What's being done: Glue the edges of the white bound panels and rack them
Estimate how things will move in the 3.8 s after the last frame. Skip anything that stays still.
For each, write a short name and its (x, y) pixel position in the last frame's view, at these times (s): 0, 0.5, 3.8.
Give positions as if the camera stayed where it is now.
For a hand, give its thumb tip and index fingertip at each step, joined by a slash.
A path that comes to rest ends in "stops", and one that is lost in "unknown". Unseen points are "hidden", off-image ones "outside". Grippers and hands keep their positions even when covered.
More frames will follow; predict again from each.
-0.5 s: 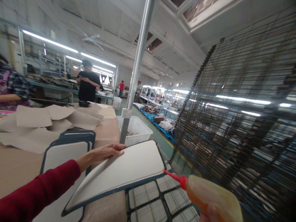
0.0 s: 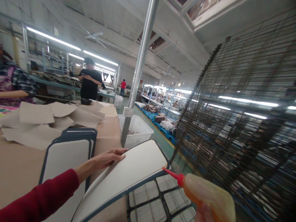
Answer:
left hand: (127, 158)/(133, 154) (125, 159)/(131, 154) (129, 153)/(128, 149)

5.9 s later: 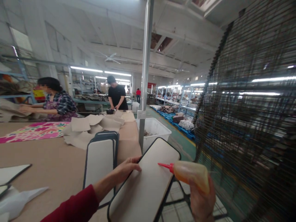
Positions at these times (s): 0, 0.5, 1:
glue squeeze bottle with red nozzle: (190, 174) (155, 217) hidden
white panel with dark bound edge: (146, 182) (130, 196) (141, 181)
left hand: (139, 171)/(149, 162) (131, 181)/(138, 170) (141, 168)/(145, 162)
right hand: (187, 181)/(196, 174) outside/(174, 213) unknown

